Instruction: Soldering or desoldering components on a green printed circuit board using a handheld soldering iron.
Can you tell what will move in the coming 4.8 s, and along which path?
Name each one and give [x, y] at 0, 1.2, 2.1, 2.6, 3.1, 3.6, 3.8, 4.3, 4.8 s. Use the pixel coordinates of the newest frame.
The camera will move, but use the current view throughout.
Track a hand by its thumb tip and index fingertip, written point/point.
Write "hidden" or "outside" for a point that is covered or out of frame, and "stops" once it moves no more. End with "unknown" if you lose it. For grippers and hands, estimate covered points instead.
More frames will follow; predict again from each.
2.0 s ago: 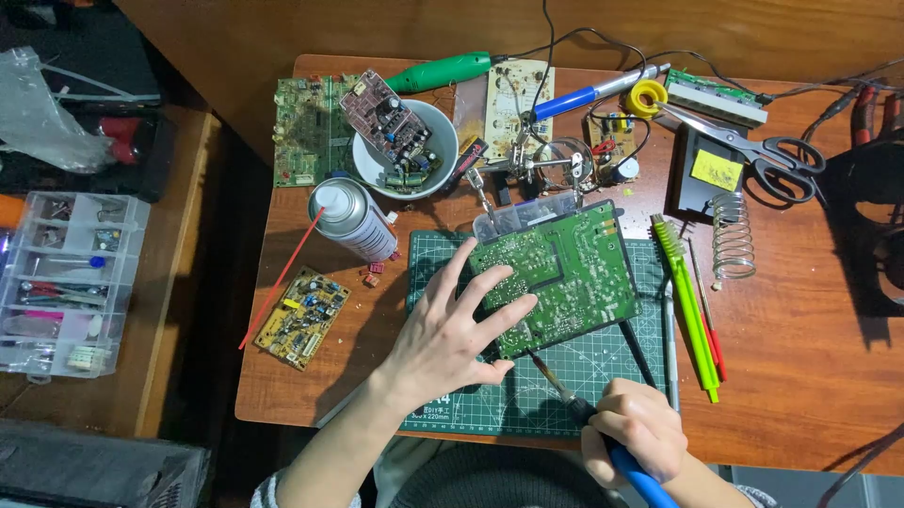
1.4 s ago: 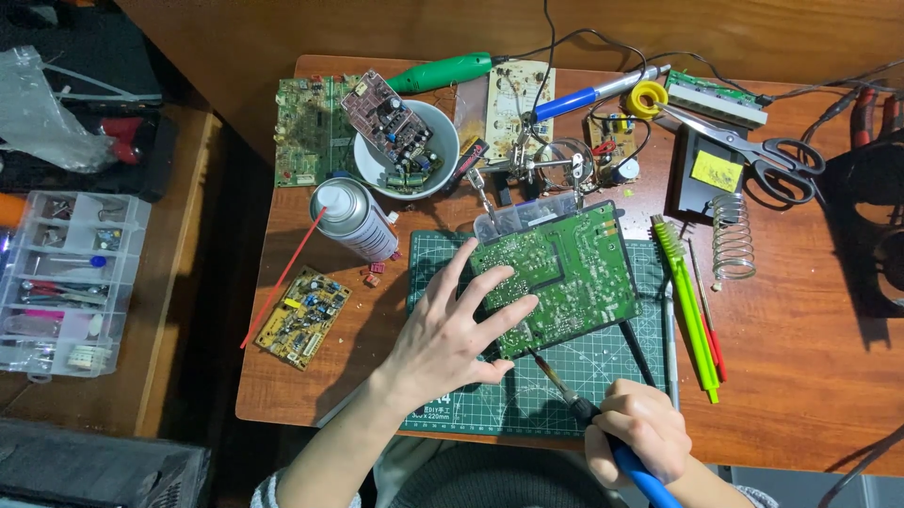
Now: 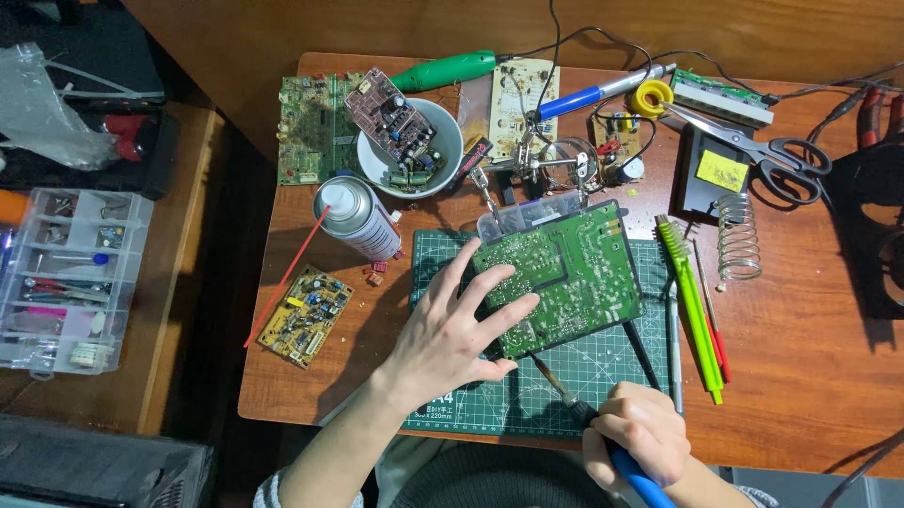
blue soldering iron with display: [603, 430] [604, 436] [596, 440] [597, 437] [606, 436] [603, 431] [610, 423] stops
right hand: [586, 436]/[592, 429] [589, 436]/[594, 434] [583, 434]/[587, 433] [584, 427]/[588, 431] [595, 429]/[598, 433] [593, 421]/[596, 425] [600, 422]/[604, 415] [584, 439]/[606, 411] [604, 410]/[615, 424]

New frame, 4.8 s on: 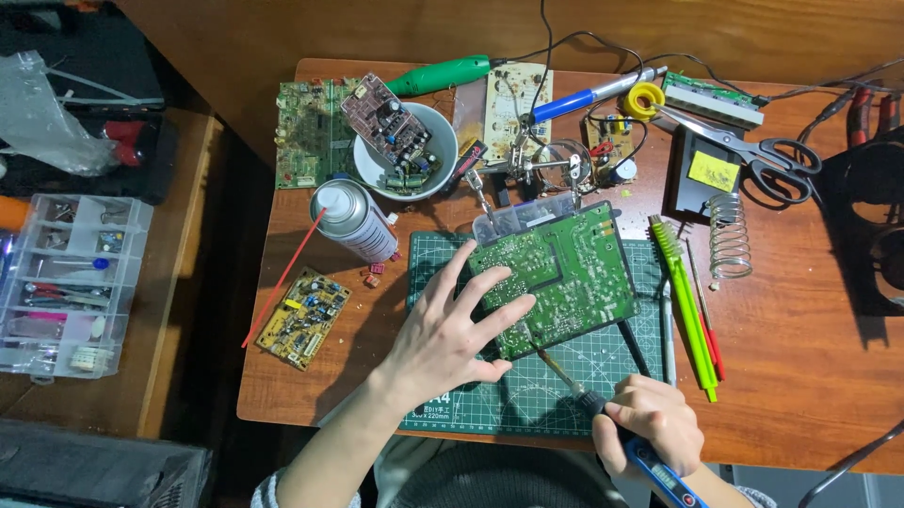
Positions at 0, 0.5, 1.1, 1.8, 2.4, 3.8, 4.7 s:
blue soldering iron with display: [610, 421] [601, 426] [599, 427] [606, 428] [602, 429] [638, 423] [696, 441]
right hand: [598, 407]/[609, 421] [591, 414]/[604, 435] [590, 415]/[600, 432] [597, 417]/[608, 433] [588, 413]/[594, 429] [629, 421]/[634, 422] [696, 422]/[700, 449]

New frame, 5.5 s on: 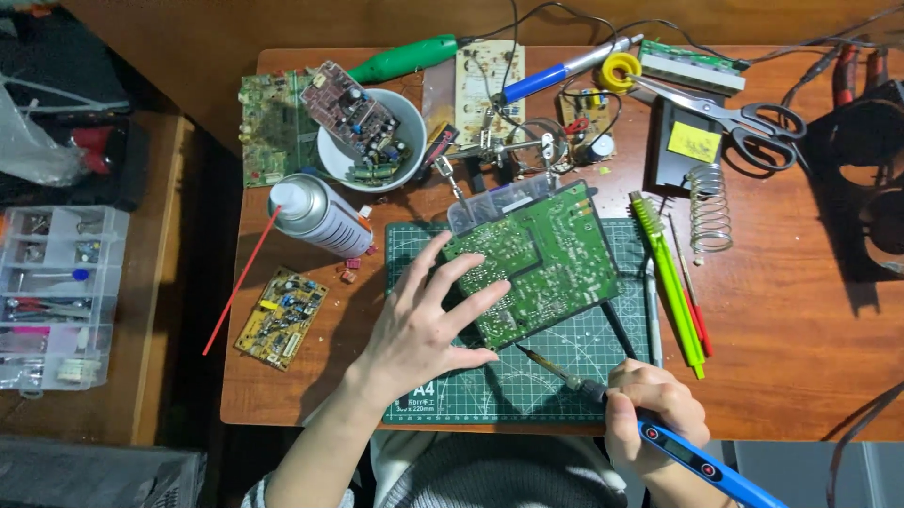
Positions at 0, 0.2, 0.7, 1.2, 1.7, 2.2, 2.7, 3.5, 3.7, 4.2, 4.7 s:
blue soldering iron with display: [619, 406] [601, 403] [596, 405] [593, 410] [600, 409] [633, 383] [624, 375] [595, 405] stops
left hand: [494, 357]/[502, 286] [495, 357]/[504, 286] [497, 357]/[506, 287] [496, 358]/[504, 286] [492, 352]/[503, 285] [492, 357]/[501, 277] [492, 361]/[495, 265] stops
right hand: [616, 393]/[622, 407] [599, 392]/[604, 406] [594, 397]/[599, 406] [588, 402]/[592, 412] [587, 425]/[602, 398] [626, 389]/[628, 372] [618, 391]/[629, 360] [586, 407]/[595, 395] stops

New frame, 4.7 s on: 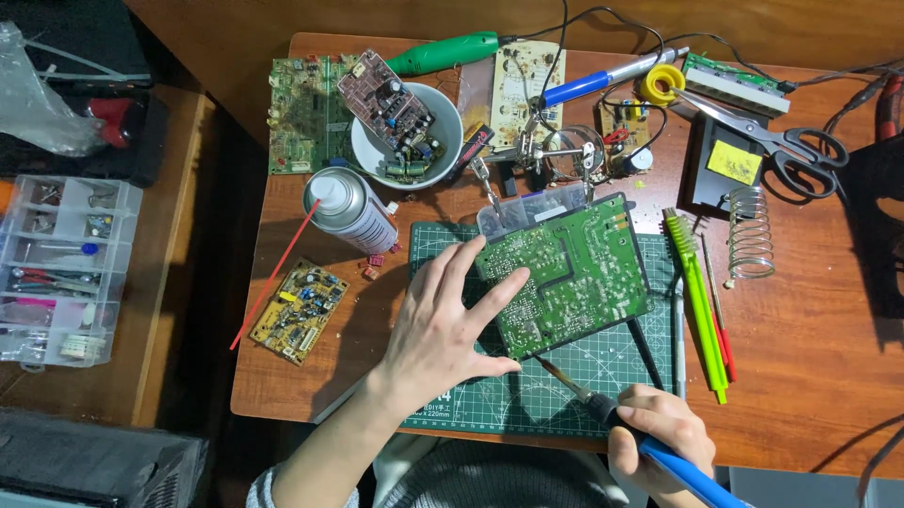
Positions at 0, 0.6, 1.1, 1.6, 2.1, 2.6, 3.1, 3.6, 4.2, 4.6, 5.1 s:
right hand: [614, 426]/[623, 413] [612, 428]/[621, 417] [609, 426]/[618, 417] [605, 428]/[615, 414] [613, 433]/[620, 418] [606, 431]/[613, 417] [602, 427]/[609, 415] [602, 434]/[605, 419] [599, 442]/[600, 422] [600, 437]/[602, 419] [606, 420]/[607, 412]

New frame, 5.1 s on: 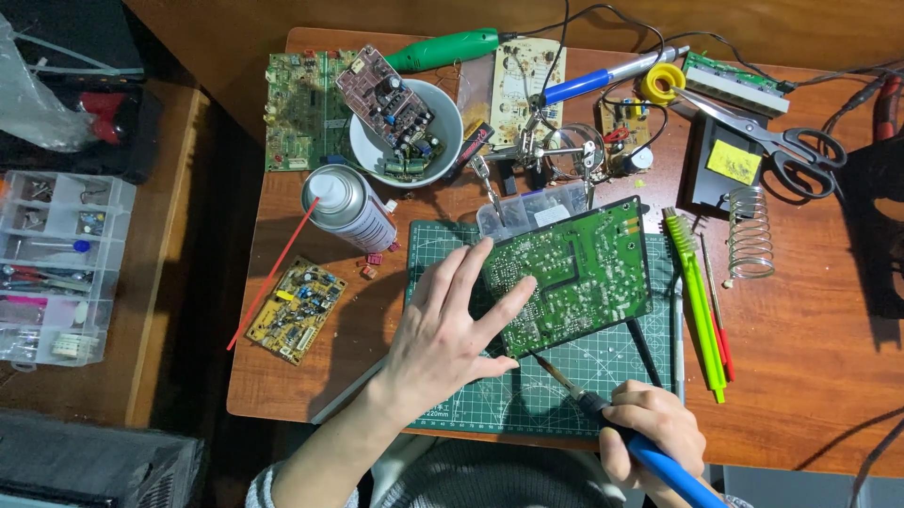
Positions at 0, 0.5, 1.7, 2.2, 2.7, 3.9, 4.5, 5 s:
blue soldering iron with display: [613, 423] [615, 424] [616, 430] [618, 432] [687, 434] [693, 439] [684, 434] [666, 438]
right hand: [606, 420]/[606, 412] [606, 422]/[608, 413] [607, 432]/[608, 417] [613, 434]/[614, 422] [689, 445]/[687, 421] [689, 434]/[682, 431] [678, 427]/[673, 426] [662, 435]/[659, 426]

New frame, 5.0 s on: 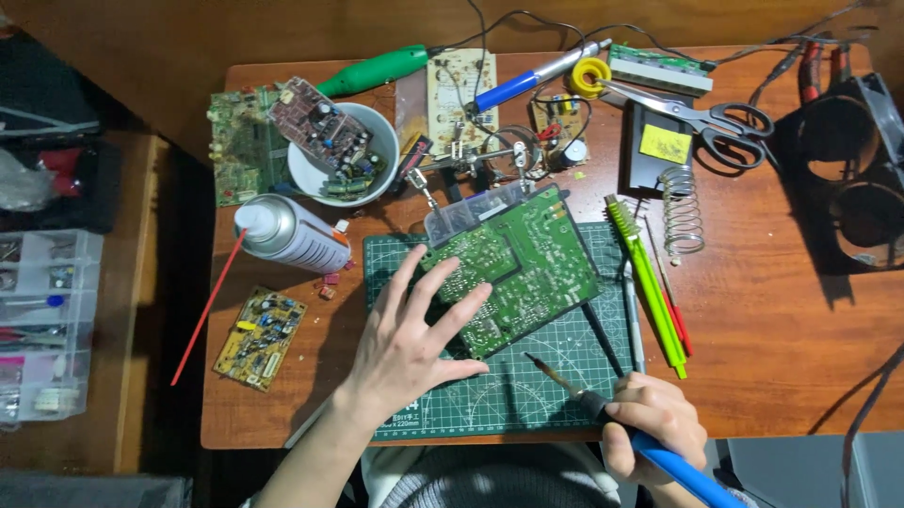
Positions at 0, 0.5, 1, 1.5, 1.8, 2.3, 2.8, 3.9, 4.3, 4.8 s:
blue soldering iron with display: [617, 422] [572, 417] stops
right hand: [611, 419]/[611, 411] [566, 415]/[567, 404] [572, 421]/[576, 408] [568, 419]/[570, 408] [561, 417]/[563, 406] [566, 418]/[569, 405] [568, 423]/[572, 409] stops

